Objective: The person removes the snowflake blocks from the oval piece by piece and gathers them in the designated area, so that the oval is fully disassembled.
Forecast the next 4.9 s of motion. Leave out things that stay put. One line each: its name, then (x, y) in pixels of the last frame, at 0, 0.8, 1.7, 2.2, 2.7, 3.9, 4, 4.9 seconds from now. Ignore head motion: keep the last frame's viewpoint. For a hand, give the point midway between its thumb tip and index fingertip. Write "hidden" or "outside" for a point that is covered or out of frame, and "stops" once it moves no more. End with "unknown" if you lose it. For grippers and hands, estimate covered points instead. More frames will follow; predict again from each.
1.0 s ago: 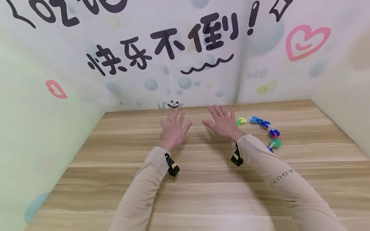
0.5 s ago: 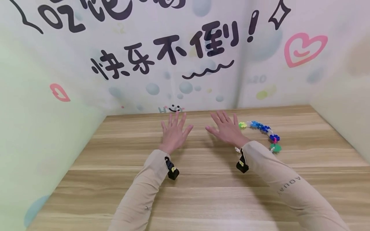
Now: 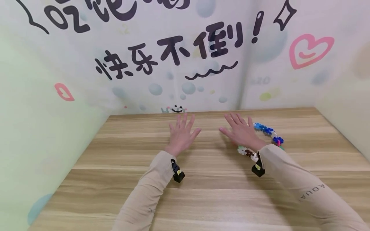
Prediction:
multicolored snowflake block ring: (259, 142) (259, 142) (259, 141) (259, 141) (257, 143) (228, 144) (226, 145) (210, 153)
light blue snowflake block: (258, 126) (258, 126) (258, 126) (258, 126) (256, 127) (230, 129) (227, 130) (214, 136)
light blue snowflake block: (263, 128) (263, 128) (263, 128) (263, 128) (261, 129) (235, 130) (233, 131) (218, 138)
dark blue snowflake block: (268, 131) (268, 131) (268, 131) (269, 131) (267, 131) (240, 133) (237, 134) (223, 141)
left hand: (197, 122) (223, 129) (235, 138) (235, 139) (233, 139) (206, 142) (203, 143) (188, 151)

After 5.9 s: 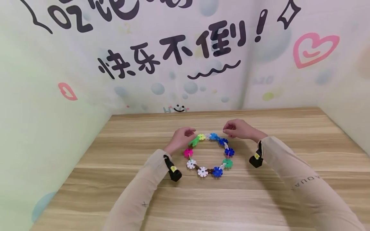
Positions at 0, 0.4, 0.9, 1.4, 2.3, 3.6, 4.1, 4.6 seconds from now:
multicolored snowflake block ring: (209, 155) (209, 155) (209, 155) (210, 156) (209, 156) (212, 147) stops
light blue snowflake block: (213, 137) (213, 137) (212, 135) (214, 135) (214, 130) stops
dark blue snowflake block: (223, 142) (223, 142) (222, 142) (223, 142) (225, 141) (229, 136) stops
left hand: (195, 133) (202, 131) (205, 134) (207, 135) (205, 132) (206, 128) (207, 130) (209, 131)
right hand: (223, 132) (213, 131) (208, 136) (209, 137) (208, 132) (211, 125) (214, 129) (214, 129)

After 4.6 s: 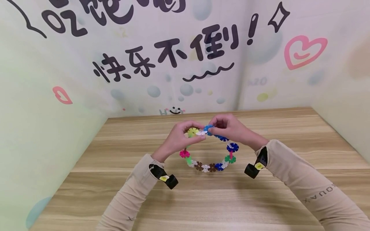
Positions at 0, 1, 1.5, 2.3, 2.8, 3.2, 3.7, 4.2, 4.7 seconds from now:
multicolored snowflake block ring: (209, 149) (209, 152) (207, 145) (211, 145) (211, 145) (211, 144) (209, 138) (212, 139) (213, 141)
light blue snowflake block: (209, 130) (211, 128) (218, 120) (211, 125) (208, 126) (208, 126) (201, 118) (202, 119) (202, 122)
light blue snowflake block: hidden hidden hidden (218, 130) (216, 130) (215, 131) (210, 119) (212, 119) (212, 121)
dark blue snowflake block: (224, 138) (225, 137) (230, 130) (226, 132) (223, 133) (222, 133) (218, 117) (220, 116) (220, 119)
left hand: (204, 132) (205, 130) (194, 124) (201, 128) (205, 126) (205, 126) (198, 119) (200, 120) (203, 121)
right hand: (208, 130) (208, 127) (217, 119) (209, 123) (207, 124) (207, 124) stops

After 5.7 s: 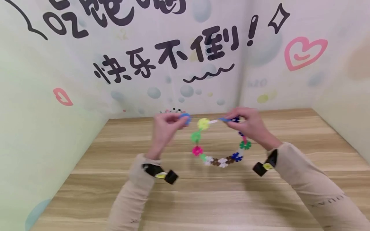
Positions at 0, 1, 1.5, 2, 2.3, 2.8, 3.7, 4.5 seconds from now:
multicolored snowflake block ring: (221, 142) (244, 145) (242, 146) (239, 147) (239, 148) (236, 148) (228, 155) (219, 159)
light blue snowflake block: (224, 119) (244, 124) (242, 125) (239, 127) (238, 128) (236, 128) (225, 136) (214, 140)
dark blue snowflake block: (234, 119) (254, 124) (253, 125) (249, 126) (249, 126) (247, 126) (234, 132) (223, 136)
right hand: (223, 124) (243, 127) (242, 128) (239, 130) (239, 130) (236, 130) (224, 137) (214, 140)

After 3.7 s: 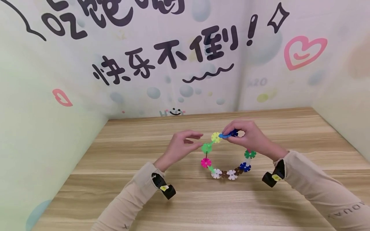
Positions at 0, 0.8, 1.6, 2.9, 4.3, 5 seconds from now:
multicolored snowflake block ring: (228, 155) (218, 160) (210, 153) (228, 148) (232, 153) (232, 153)
light blue snowflake block: (224, 136) (214, 140) (207, 133) (186, 123) (166, 146) (166, 151)
dark blue snowflake block: (234, 133) (223, 136) (216, 132) (231, 126) (236, 132) (235, 132)
left hand: (202, 140) (211, 141) (203, 135) (189, 126) (167, 144) (166, 149)
right hand: (224, 137) (214, 141) (215, 133) (230, 126) (236, 132) (236, 132)

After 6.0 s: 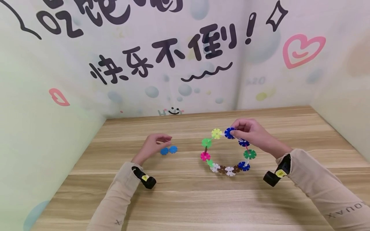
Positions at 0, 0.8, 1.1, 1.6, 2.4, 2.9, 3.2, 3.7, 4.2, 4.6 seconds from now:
multicolored snowflake block ring: (228, 152) (219, 151) (217, 151) (215, 148) (218, 147) (225, 145) (227, 147) (230, 148) (231, 150) (232, 150)
dark blue snowflake block: (230, 133) (216, 135) (213, 135) (209, 130) (207, 127) (191, 125) (185, 128) (166, 134) (158, 140) (157, 145)
left hand: (171, 140) (204, 132) (211, 134) (206, 130) (204, 128) (191, 125) (184, 127) (167, 133) (158, 140) (158, 144)
right hand: (231, 133) (217, 135) (214, 136) (214, 128) (215, 130) (226, 125) (228, 127) (230, 129) stops

